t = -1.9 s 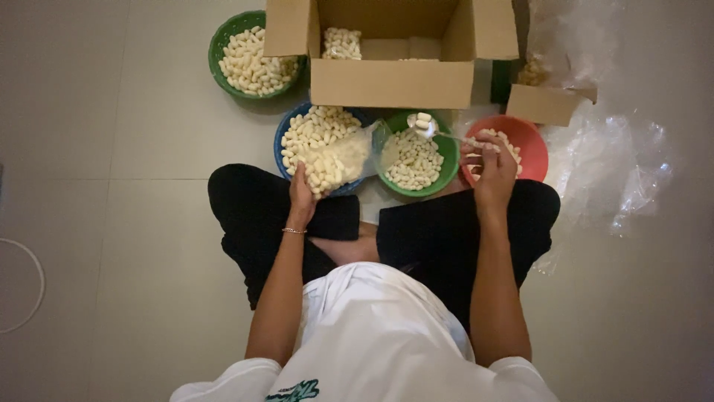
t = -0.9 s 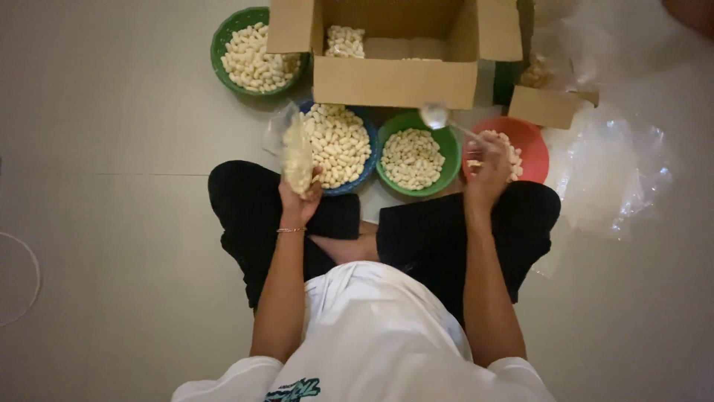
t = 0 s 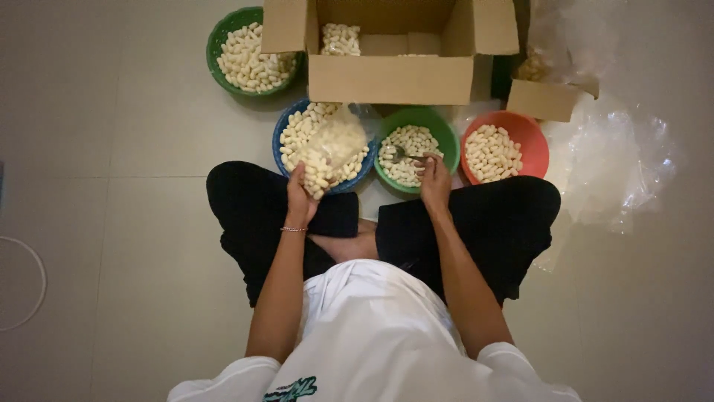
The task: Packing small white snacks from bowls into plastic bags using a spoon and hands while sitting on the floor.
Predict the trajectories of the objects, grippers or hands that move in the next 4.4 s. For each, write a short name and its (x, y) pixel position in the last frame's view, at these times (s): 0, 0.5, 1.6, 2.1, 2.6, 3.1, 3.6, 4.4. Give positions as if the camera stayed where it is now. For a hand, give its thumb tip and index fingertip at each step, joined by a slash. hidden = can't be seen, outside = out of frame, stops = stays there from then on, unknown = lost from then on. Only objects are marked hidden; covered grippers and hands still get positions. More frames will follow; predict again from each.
clear plastic bag of white snacks: (335, 148) (335, 150) (338, 152) (346, 158) (346, 161) (338, 152) stops
metal spoon: (411, 156) (411, 159) (408, 156) (448, 127) (393, 142) (431, 118) (411, 154) (407, 154)
left hand: (302, 155)/(314, 152) (305, 155)/(315, 155) (307, 155)/(315, 158) (316, 159)/(320, 156) (317, 162)/(318, 155) (304, 162)/(319, 166) stops
right hand: (431, 159)/(424, 155) (437, 161)/(427, 156) (437, 157)/(429, 153) (495, 131)/(483, 124) (433, 134)/(417, 132) (484, 135)/(472, 124) (430, 158)/(423, 153) (429, 159)/(422, 154)

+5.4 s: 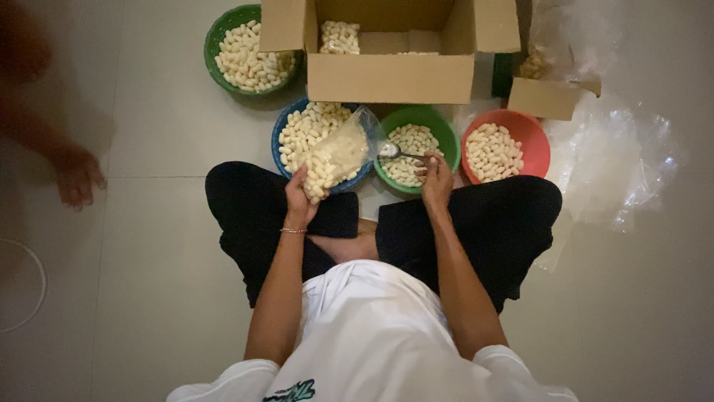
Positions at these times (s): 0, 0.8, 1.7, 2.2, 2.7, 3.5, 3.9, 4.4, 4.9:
metal spoon: (405, 154) (402, 171) (430, 143) (375, 154) (445, 133) (416, 157) (411, 155) (429, 149) (423, 142)
left hand: (305, 159)/(317, 158) (306, 162)/(317, 163) (312, 160)/(322, 163) (315, 162)/(320, 167) (306, 164)/(320, 166) (308, 164)/(318, 166) (311, 162)/(317, 164) (317, 163)/(322, 169) (320, 164)/(322, 168)
right hand: (436, 158)/(426, 153) (423, 181)/(417, 175) (454, 171)/(451, 158) (409, 162)/(400, 154) (489, 154)/(481, 141) (438, 161)/(429, 154) (440, 161)/(431, 154) (462, 155)/(453, 149) (472, 137)/(456, 132)

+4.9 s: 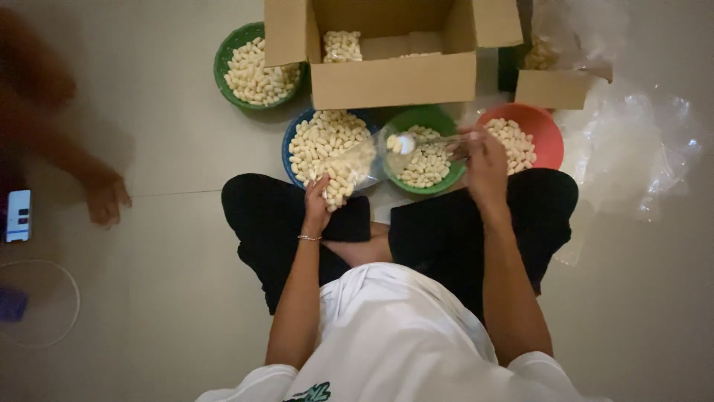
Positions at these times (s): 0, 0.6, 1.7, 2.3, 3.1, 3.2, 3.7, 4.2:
metal spoon: (425, 141) (425, 124) (440, 144) (450, 135) (426, 145) (426, 144) (430, 143) (442, 130)
right hand: (474, 131)/(458, 128) (477, 134)/(464, 122) (468, 142)/(462, 141) (471, 142)/(467, 131) (447, 148)/(439, 143) (452, 149)/(445, 141) (462, 148)/(454, 142) (492, 128)/(480, 119)

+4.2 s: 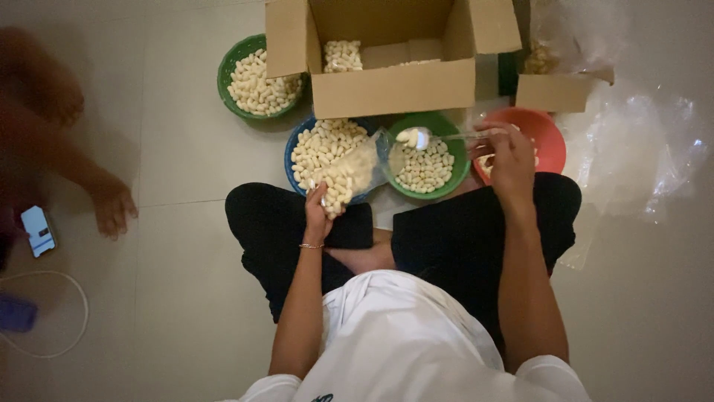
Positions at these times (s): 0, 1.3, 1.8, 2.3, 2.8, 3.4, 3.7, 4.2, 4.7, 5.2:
metal spoon: (442, 137) (426, 160) (424, 157) (419, 162) (417, 159) (422, 156) (446, 136) (396, 152) (435, 145) (419, 158)
right hand: (491, 134)/(479, 126) (453, 160)/(443, 157) (456, 158)/(447, 154) (444, 164)/(435, 160) (444, 162)/(434, 156) (451, 160)/(443, 154) (491, 141)/(479, 133) (440, 153)/(430, 144) (456, 152)/(451, 143) (439, 162)/(433, 155)

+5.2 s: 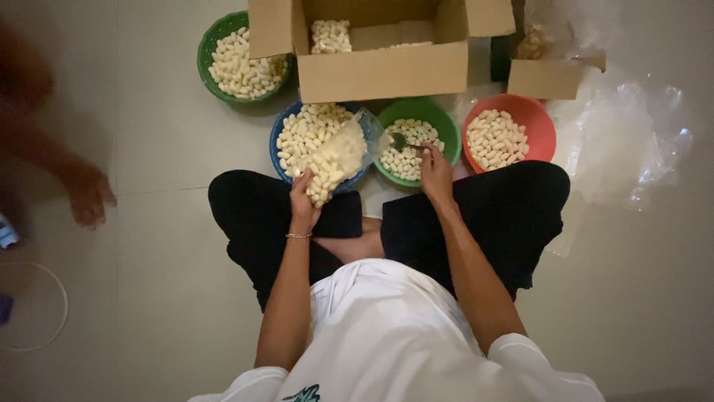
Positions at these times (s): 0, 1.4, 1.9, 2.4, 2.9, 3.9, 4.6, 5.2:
metal spoon: (411, 145) (438, 128) (364, 133) (421, 155) (426, 133) (411, 145) stops
left hand: (308, 169)/(319, 170) (316, 166)/(320, 165) (312, 168)/(321, 168) (316, 163)/(332, 156) (310, 167)/(304, 150) (302, 167)/(298, 157) stops
right hand: (431, 150)/(425, 143) (490, 133)/(473, 126) (404, 135)/(392, 127) (444, 158)/(438, 154) (442, 140)/(439, 130) (441, 147)/(436, 141) (427, 148)/(421, 144) (439, 148)/(433, 143)

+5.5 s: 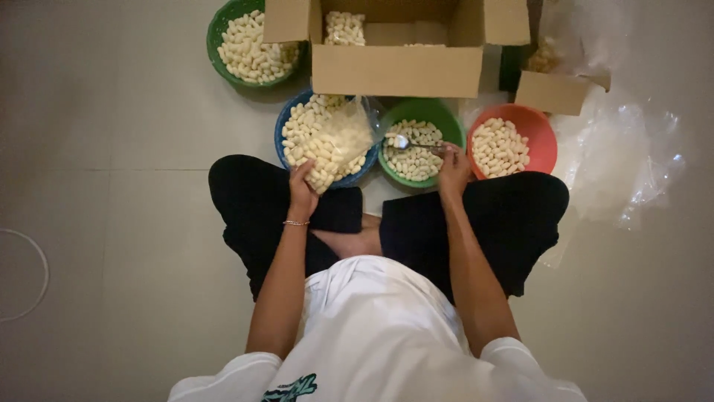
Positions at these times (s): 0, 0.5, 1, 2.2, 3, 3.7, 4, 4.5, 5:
clear plastic bag of white snacks: (338, 144) (344, 145) (344, 153) (314, 143) (352, 86) (384, 119) (386, 153) (371, 157) (394, 156)
metal spoon: (417, 144) (450, 121) (379, 128) (437, 138) hidden hidden hidden hidden hidden
left hand: (312, 156)/(306, 143) (318, 155)/(317, 147) (310, 163)/(311, 158) (303, 167)/(320, 154) (359, 154)/(350, 111) (373, 162)/(353, 109) (369, 196)/(353, 141) (351, 193)/(328, 148) (372, 201)/(356, 129)
right hand: (449, 148)/(444, 143) (494, 123)/(484, 119) (409, 115)/(397, 111) (469, 143)/(466, 135) (423, 165)/(420, 156) (413, 180)/(414, 164) (480, 150)/(480, 129) (430, 147)/(443, 123) (402, 146)/(389, 145)

